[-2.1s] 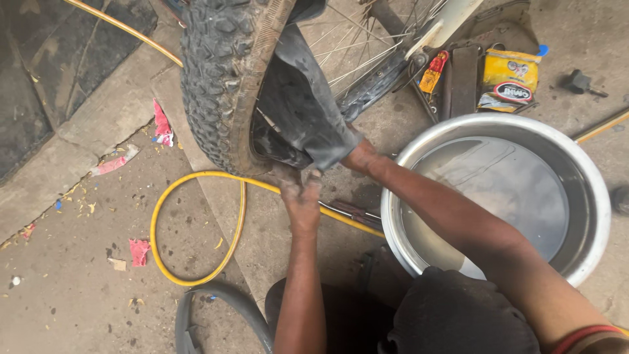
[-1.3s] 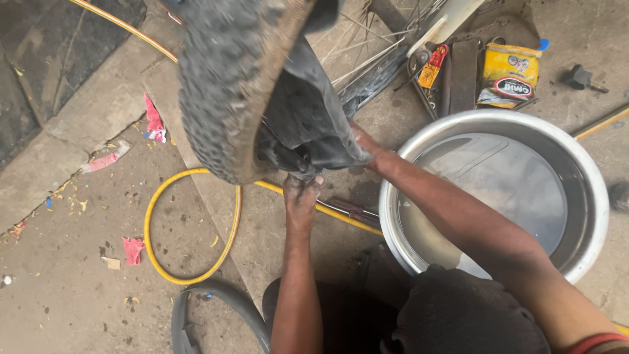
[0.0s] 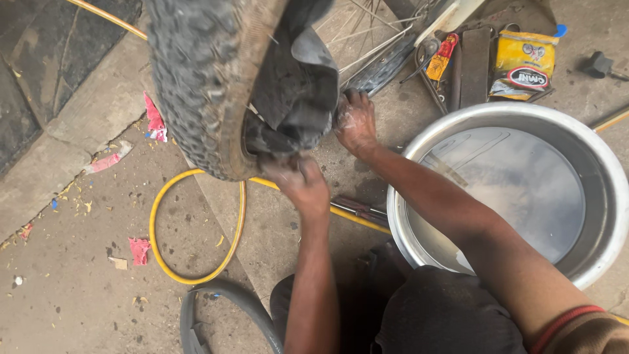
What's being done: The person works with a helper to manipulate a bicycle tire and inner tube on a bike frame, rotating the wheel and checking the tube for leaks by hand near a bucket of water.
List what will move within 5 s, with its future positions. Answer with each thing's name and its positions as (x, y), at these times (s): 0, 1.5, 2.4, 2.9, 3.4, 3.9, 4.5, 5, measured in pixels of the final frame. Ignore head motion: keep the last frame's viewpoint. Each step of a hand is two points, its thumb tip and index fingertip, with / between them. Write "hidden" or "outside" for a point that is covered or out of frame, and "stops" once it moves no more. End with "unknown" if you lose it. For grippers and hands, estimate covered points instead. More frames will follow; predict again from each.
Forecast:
bicycle front wheel with knobby tire: (216, 79) (261, 82) (307, 61) (310, 50) (327, 5) outside outside outside
black rubber inner tube: (300, 98) (337, 93) (372, 71) (367, 70) (373, 65) (361, 39) (298, 133) (265, 156)
left hand: (302, 160)/(284, 150) (306, 155)/(296, 150) (314, 162)/(303, 155) (307, 160)/(298, 155) (284, 189)/(243, 168) (271, 158)/(193, 147) (281, 147)/(209, 140) (270, 148)/(189, 156)
right hand: (337, 124)/(338, 97) (320, 161)/(320, 146) (325, 170)/(319, 161) (314, 178)/(308, 166) (313, 148)/(308, 136) (300, 139)/(291, 126) (295, 100)/(281, 70) (306, 84)/(228, 131)

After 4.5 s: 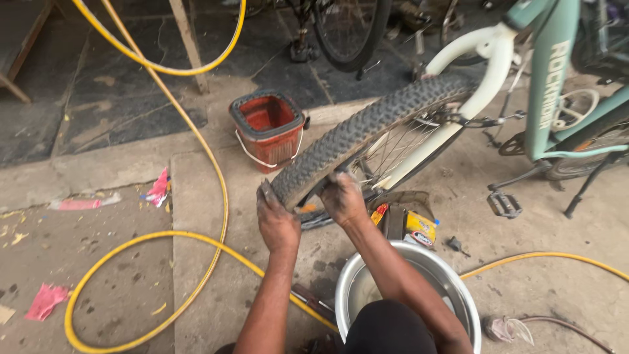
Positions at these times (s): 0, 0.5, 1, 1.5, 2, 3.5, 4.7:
bicycle front wheel with knobby tire: (369, 128) (359, 123) (377, 116) (375, 110) (375, 117) (296, 149) (303, 148)
black rubber inner tube: (324, 192) (317, 188) (311, 186) (335, 207) (343, 208) (338, 205) (344, 203)
left hand: (293, 208)/(263, 182) (293, 202)/(248, 185) (306, 195)/(273, 161) (301, 182)/(268, 161) (295, 191)/(271, 158) (287, 177)/(271, 145) (291, 183)/(274, 147)
right hand: (335, 172)/(328, 161) (353, 161)/(308, 168) (329, 154)/(316, 149) (328, 159)/(319, 146) (419, 129)/(386, 111) (292, 208)/(293, 204) (287, 223)/(283, 200)

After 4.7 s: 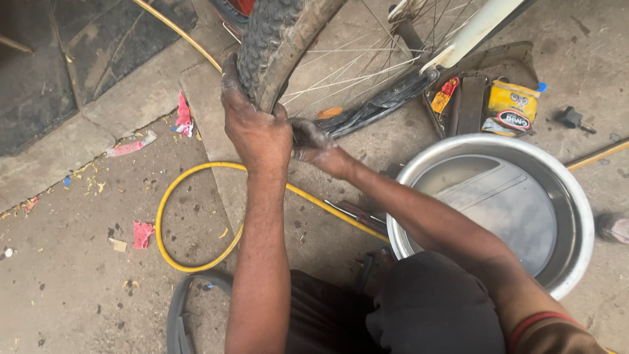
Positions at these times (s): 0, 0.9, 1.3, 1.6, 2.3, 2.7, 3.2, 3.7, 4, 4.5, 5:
bicycle front wheel with knobby tire: (285, 44) (273, 50) (275, 54) (274, 58) (272, 57) (286, 42) outside outside outside outside outside
black rubber inner tube: (369, 110) (360, 114) (360, 118) (364, 113) (364, 115) (373, 112) (377, 112) (349, 124) (358, 122) stops
left hand: (276, 105)/(226, 62) (275, 107)/(217, 63) (280, 99)/(230, 63) (279, 101)/(225, 67) (278, 105)/(224, 61) (275, 105)/(225, 57) (285, 110)/(228, 63) (268, 88)/(238, 53) (360, 23)/outside outside (325, 20)/outside
right hand: (292, 153)/(287, 121) (270, 169)/(260, 151) (310, 173)/(295, 144) (309, 148)/(310, 145) (294, 163)/(283, 142) (291, 159)/(273, 130) (298, 138)/(278, 118) outside outside outside outside

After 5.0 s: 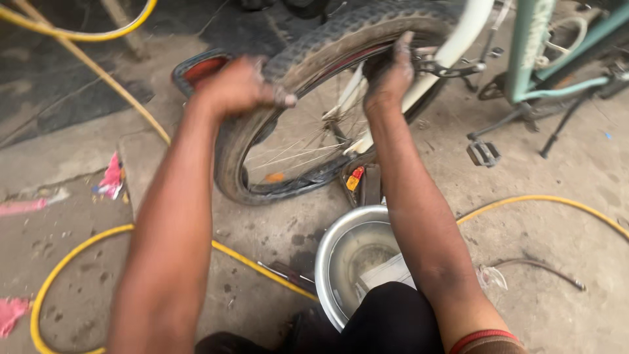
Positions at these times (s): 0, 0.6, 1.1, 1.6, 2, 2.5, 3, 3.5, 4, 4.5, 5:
bicycle front wheel with knobby tire: (324, 84) (329, 86) (320, 94) (302, 104) (262, 116) (257, 117) (251, 121) (242, 128) (244, 132) (239, 138) (314, 90)
black rubber inner tube: (305, 182) (305, 182) (305, 182) (323, 173) (308, 176) (313, 172) (308, 176) (309, 173) (309, 176) (309, 176) (339, 158)
left hand: (290, 109)/(265, 69) (301, 104)/(278, 70) (288, 91)/(280, 81) (295, 107)/(259, 60) (247, 163)/(207, 146) (245, 169)/(220, 138) (239, 174)/(225, 140) (247, 168)/(203, 148) (246, 169)/(204, 149) (246, 197)/(217, 180) (319, 113)/(298, 74)
right hand: (405, 41)/(389, 39) (310, 119)/(317, 112) (235, 147)/(250, 145) (261, 152)/(261, 141) (251, 209)/(243, 187) (252, 191)/(242, 185) (232, 200)/(237, 178) (255, 212)/(253, 189) (283, 192)/(279, 189) (265, 207)/(270, 196) (283, 168)/(280, 157)

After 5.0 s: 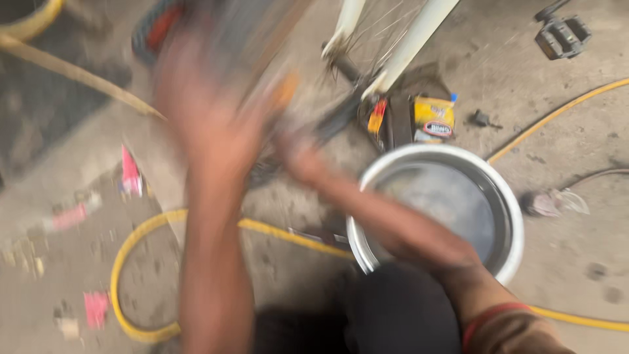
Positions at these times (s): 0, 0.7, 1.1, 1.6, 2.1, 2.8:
bicycle front wheel with knobby tire: (265, 54) (300, 35) (292, 34) (289, 33) (236, 69) (221, 105)
black rubber inner tube: (334, 120) (300, 179) (321, 159) (332, 155) (311, 157) (313, 153)
left hand: (263, 99)/(205, 64) (267, 58)/outside (252, 46)/outside (263, 104)/(192, 39) (235, 170)/(153, 140) (232, 173)/(152, 129)
right hand: (273, 150)/(266, 138) (291, 104)/(284, 89) (203, 107)/(214, 91) (267, 166)/(266, 148) (239, 188)/(238, 181) (245, 199)/(226, 184)

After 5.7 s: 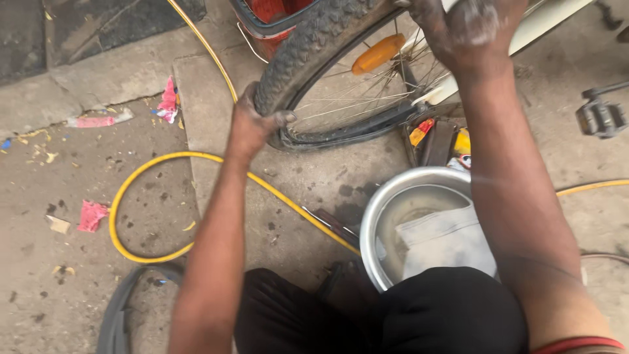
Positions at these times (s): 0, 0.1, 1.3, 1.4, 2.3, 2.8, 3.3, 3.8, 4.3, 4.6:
bicycle front wheel with knobby tire: (319, 54) (316, 53) (322, 59) (331, 52) outside outside outside outside outside (348, 19)
black rubber inner tube: (364, 130) (364, 130) (366, 123) (375, 120) (383, 127) (396, 118) (395, 118) (408, 111) (408, 111) (402, 98)
left hand: (294, 115)/(274, 85) (296, 112)/(271, 83) (291, 136)/(271, 114) (296, 133)/(279, 108) (366, 55)/outside (350, 67)/outside (318, 83)/(279, 41) outside (420, 18)/outside (304, 114)/(273, 88)

